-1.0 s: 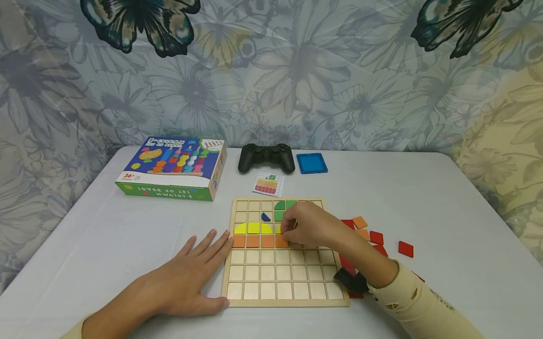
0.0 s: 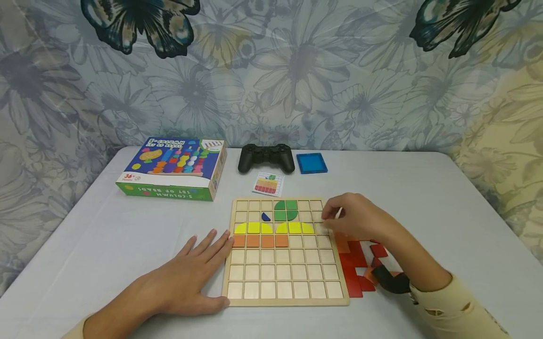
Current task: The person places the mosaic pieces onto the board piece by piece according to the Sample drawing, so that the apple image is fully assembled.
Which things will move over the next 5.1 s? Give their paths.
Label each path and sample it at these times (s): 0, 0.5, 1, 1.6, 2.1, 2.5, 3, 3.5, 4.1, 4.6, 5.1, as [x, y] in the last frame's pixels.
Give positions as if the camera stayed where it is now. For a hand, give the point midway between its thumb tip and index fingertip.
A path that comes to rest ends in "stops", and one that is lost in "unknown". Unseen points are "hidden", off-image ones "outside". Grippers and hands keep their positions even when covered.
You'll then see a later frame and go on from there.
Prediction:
orange square tile: [359, 222] [359, 222] [360, 222] [362, 221] [345, 225] [326, 231] [303, 238] [296, 241] stops
right hand: [331, 225] [357, 222] [362, 222] [369, 219] [354, 221] [333, 228] [312, 234] [304, 238] [323, 219] [342, 227] [343, 223]

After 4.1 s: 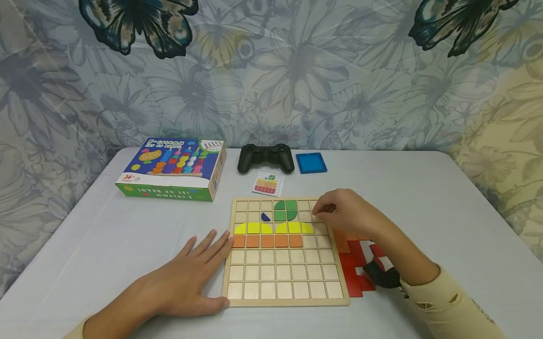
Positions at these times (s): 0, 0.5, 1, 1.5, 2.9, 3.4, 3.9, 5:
orange square tile: hidden [337, 226] [337, 223] [338, 220] [310, 241] stops
orange square tile: [362, 235] [362, 235] [362, 235] [362, 235] hidden hidden [362, 234] [350, 226]
right hand: [322, 219] [342, 226] [343, 222] [345, 218] [318, 240] [321, 237] [364, 232] [358, 225]

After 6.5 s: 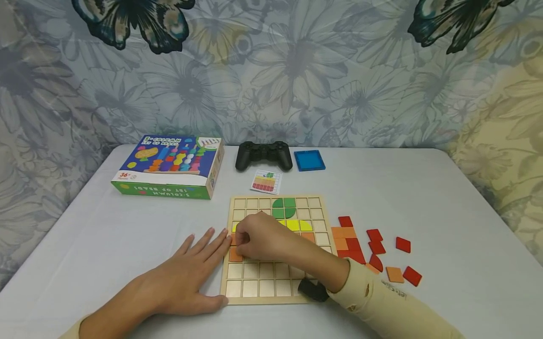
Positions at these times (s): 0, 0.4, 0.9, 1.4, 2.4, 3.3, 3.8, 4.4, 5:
orange square tile: [337, 233] [337, 233] [337, 232] [336, 232] [338, 234] [339, 237] [339, 235] [304, 244] [268, 245]
right hand: [247, 252] [248, 255] [313, 238] [339, 232] [341, 236] [344, 239] [345, 234] [313, 241] [278, 243]

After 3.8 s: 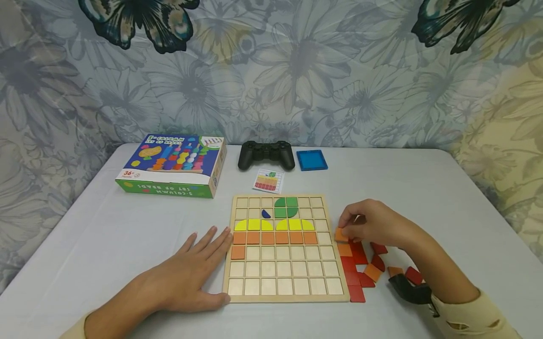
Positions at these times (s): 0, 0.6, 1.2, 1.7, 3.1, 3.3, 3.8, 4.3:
orange square tile: [341, 234] [306, 243] [270, 244] [254, 251] stops
right hand: [347, 234] [315, 240] [280, 242] [263, 248] [346, 237] [350, 240] [349, 253] [352, 247]

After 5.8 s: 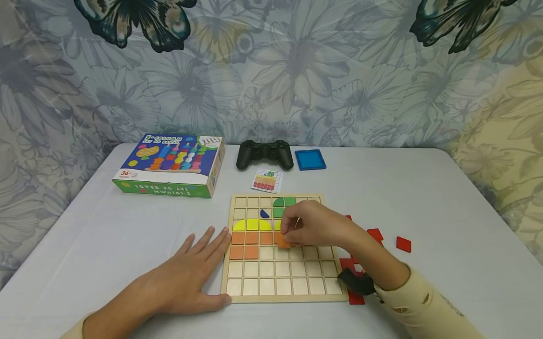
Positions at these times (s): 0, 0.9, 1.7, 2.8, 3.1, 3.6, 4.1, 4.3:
orange square tile: [283, 241] [265, 252] stops
orange square tile: hidden [352, 232] [353, 231] [340, 224] [321, 233] [286, 248] [279, 250] [279, 251]
right hand: [292, 240] [275, 253] [360, 231] [341, 232] [322, 240] [291, 253] [283, 253] [285, 254]

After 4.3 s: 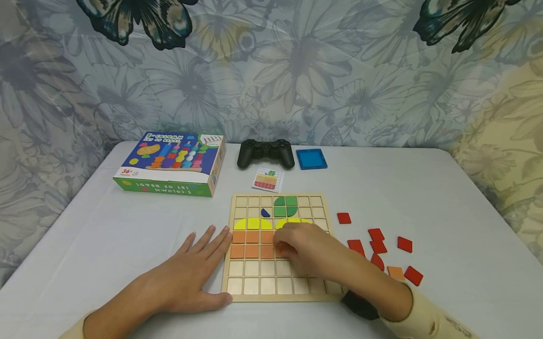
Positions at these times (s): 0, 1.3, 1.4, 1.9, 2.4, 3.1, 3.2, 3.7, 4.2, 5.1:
orange square tile: [395, 273] [397, 276] [396, 276] [391, 275] [375, 268] [311, 255] [308, 254] [296, 251] stops
right hand: [286, 254] [396, 280] [399, 279] [394, 283] [377, 278] [316, 262] [312, 261] [301, 259] [349, 259] [378, 276]

